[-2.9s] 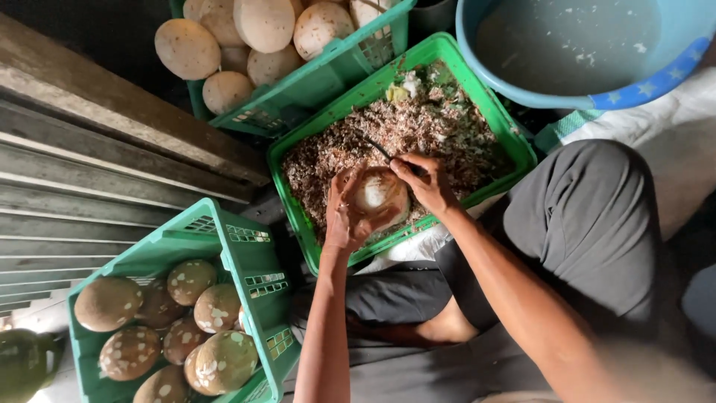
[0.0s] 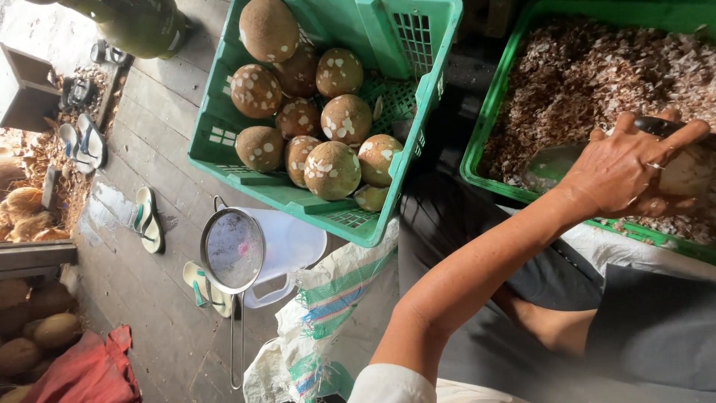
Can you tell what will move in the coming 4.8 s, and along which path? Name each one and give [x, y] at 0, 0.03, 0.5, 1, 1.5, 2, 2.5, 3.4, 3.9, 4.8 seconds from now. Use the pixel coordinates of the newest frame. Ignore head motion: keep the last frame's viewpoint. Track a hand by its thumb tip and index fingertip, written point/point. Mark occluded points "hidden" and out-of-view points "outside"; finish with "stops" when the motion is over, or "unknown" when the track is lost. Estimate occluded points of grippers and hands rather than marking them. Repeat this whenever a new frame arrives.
partly peeled coconut: [685, 175] [684, 174] [678, 177] [674, 173] [657, 167] [660, 161] [625, 152] [645, 171] [626, 167] [616, 159]
black peeler: [660, 128] [659, 127] [655, 128] [701, 142] [676, 132] outside [621, 141] [679, 132] [638, 144] [656, 149]
left hand: [688, 204]/[703, 123] [687, 204]/[702, 123] [683, 204]/[696, 124] [681, 203]/[688, 118] [668, 198]/[676, 108] [672, 216]/[675, 81] [671, 196]/[660, 118] [672, 216]/[665, 136] [665, 209]/[661, 128] [652, 203]/[639, 121]

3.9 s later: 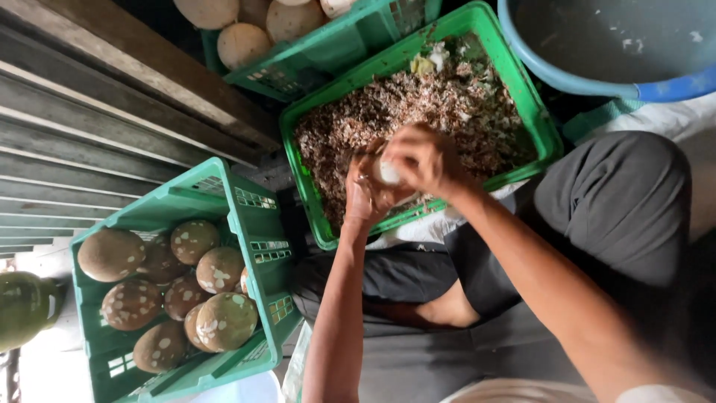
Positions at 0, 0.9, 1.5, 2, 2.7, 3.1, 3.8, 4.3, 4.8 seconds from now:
black peeler: [386, 154] [393, 152] [406, 137] [411, 129] [415, 143] [412, 129] [408, 142] [414, 129] [415, 128]
left hand: [426, 182]/[390, 137] [423, 179]/[380, 140] [414, 188]/[380, 142] [435, 189]/[372, 125] [427, 180]/[384, 133] [425, 187]/[383, 133] [427, 172]/[384, 132] [423, 189]/[388, 134] [422, 177]/[361, 138]
right hand: [390, 154]/[393, 158] [394, 161]/[395, 162] [412, 146]/[416, 146] [414, 143]/[416, 138] [405, 143]/[404, 147] [409, 137]/[410, 138] [399, 139]/[398, 138] [418, 139]/[418, 136] [418, 135]/[415, 137]

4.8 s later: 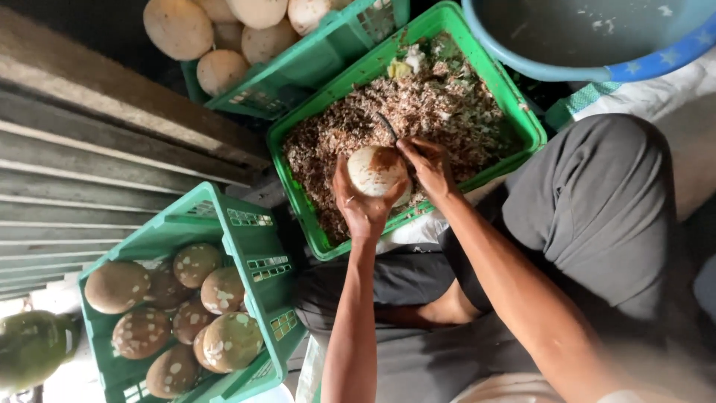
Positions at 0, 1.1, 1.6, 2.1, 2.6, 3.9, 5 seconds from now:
partly peeled coconut: [377, 172] [366, 170] [361, 161] [375, 180] [381, 181] [382, 182] [375, 184]
black peeler: [395, 137] [352, 178] [345, 192] [371, 145] [372, 143] [371, 154] hidden
left hand: [406, 184]/[342, 152] [403, 185]/[350, 155] [399, 185]/[346, 153] [412, 204]/[332, 148] [407, 212]/[356, 148] [408, 200]/[362, 159] [405, 201]/[359, 160]
right hand: [399, 143]/[396, 145] [362, 174]/[363, 172] [351, 188]/[356, 185] [377, 148]/[379, 149] [378, 145]/[380, 148] [372, 154]/[371, 154] [375, 199]/[376, 177]

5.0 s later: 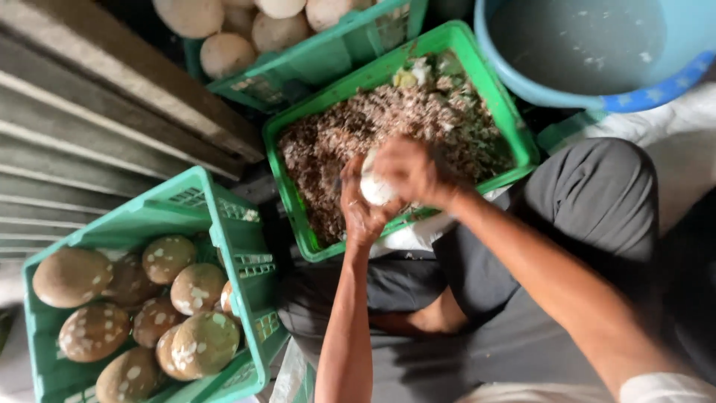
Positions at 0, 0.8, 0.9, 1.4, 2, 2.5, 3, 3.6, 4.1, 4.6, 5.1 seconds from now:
black peeler: hidden [392, 140] [392, 137] [391, 139] [392, 137] [373, 139] [373, 141] [367, 150] [362, 152] [368, 146] [376, 147]
left hand: [408, 201]/[365, 157] [404, 204]/[363, 146] [420, 203]/[362, 139] [391, 203]/[349, 141] [417, 193]/[353, 142] [411, 197]/[356, 147] [412, 197]/[359, 153] [404, 198]/[359, 150] [412, 191]/[357, 145] [414, 195]/[358, 152] [406, 194]/[352, 147]
right hand: [379, 197]/[381, 175] [395, 142]/[396, 146] [395, 141]/[395, 143] [394, 142]/[396, 144] [390, 141]/[394, 140] [380, 141]/[380, 141] [378, 140]/[380, 143] [375, 151]/[370, 152] [371, 154]/[370, 154] [380, 149]/[378, 148] [382, 152]/[380, 151]

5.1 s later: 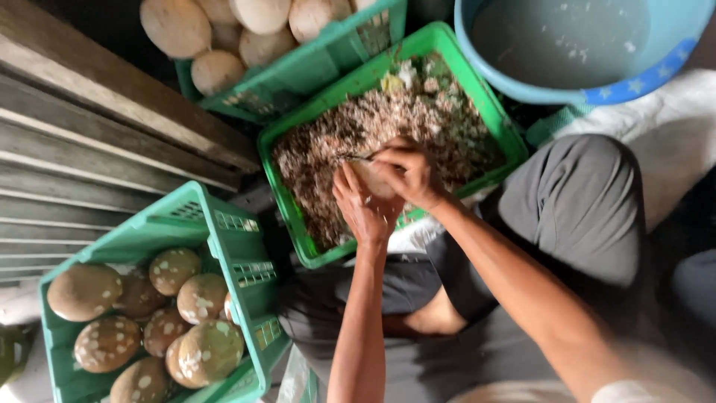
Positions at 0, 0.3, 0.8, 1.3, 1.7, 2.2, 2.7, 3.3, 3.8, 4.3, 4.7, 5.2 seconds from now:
black peeler: [367, 159] [393, 140] [386, 147] [386, 146] [396, 147] [363, 170] [358, 176] [373, 154] [369, 147] [372, 151] [355, 176] [407, 146]
left hand: [401, 203]/[345, 159] [410, 195]/[349, 153] [395, 208]/[357, 156] [396, 208]/[353, 154] [412, 199]/[365, 152] [359, 189]/[362, 154] [394, 193]/[358, 155] [406, 191]/[362, 153] [403, 190]/[363, 151] [400, 196]/[356, 153] [392, 188]/[353, 154] [405, 196]/[367, 148]
right hand: [373, 164]/[371, 162] [397, 146]/[398, 145] [385, 154]/[386, 151] [394, 157]/[395, 153] [397, 151]/[397, 154] [374, 168]/[372, 170] [369, 170]/[369, 172] [376, 155]/[373, 156] [378, 152]/[376, 151] [380, 157]/[378, 153] [367, 178]/[364, 172] [409, 148]/[415, 143]

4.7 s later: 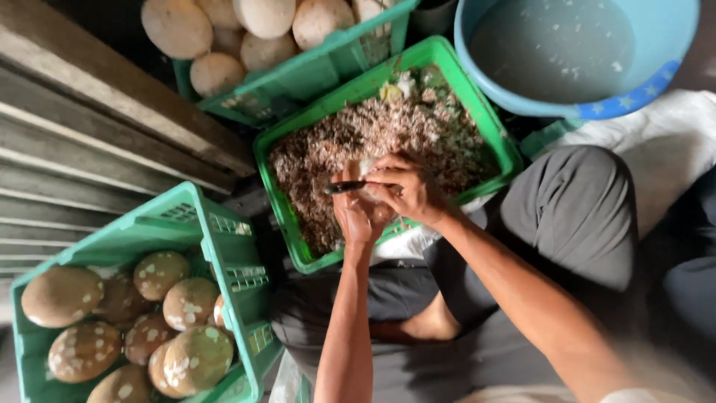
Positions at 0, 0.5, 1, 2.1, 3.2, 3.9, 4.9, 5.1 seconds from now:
partly peeled coconut: [371, 188] [382, 187] [387, 186] [382, 187] stops
black peeler: [356, 185] [405, 158] [401, 150] [372, 163] [387, 166] [395, 149] stops
left hand: [391, 199]/[353, 164] [405, 206]/[368, 158] [403, 213]/[369, 152] [382, 216]/[363, 160] [392, 214]/[362, 165] [403, 195]/[359, 159] [405, 201]/[361, 155] [400, 200]/[365, 161]
right hand: [368, 187]/[365, 181] [408, 160]/[413, 156] [401, 157]/[406, 155] [375, 162]/[377, 155] [385, 170]/[385, 169] [398, 159]/[397, 159] stops

